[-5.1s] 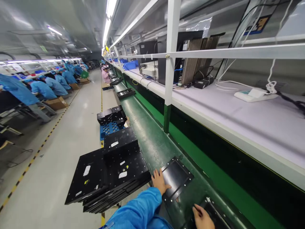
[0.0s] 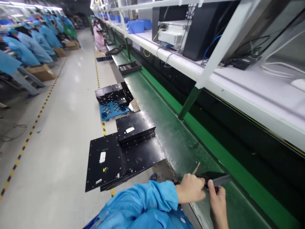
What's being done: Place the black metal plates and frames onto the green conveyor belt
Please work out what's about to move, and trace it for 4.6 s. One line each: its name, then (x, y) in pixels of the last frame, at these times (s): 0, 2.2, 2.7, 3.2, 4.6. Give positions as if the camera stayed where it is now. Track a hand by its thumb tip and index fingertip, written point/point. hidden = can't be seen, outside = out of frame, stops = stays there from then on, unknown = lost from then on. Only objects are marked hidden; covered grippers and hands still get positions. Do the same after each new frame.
black metal cover plate: (212, 178) (193, 183) stops
black metal frame: (213, 182) (219, 227) (218, 223) outside outside
left hand: (205, 193)/(201, 186) (205, 222)/(213, 220) (208, 222)/(213, 214) (227, 225)/(222, 216) (246, 224)/(230, 218)

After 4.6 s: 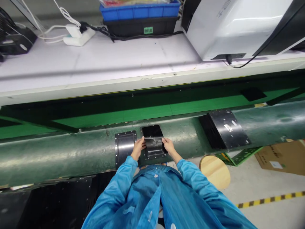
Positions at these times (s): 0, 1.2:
black metal frame: (155, 151) (153, 143)
right hand: (162, 139)/(163, 143) (163, 149)/(165, 148)

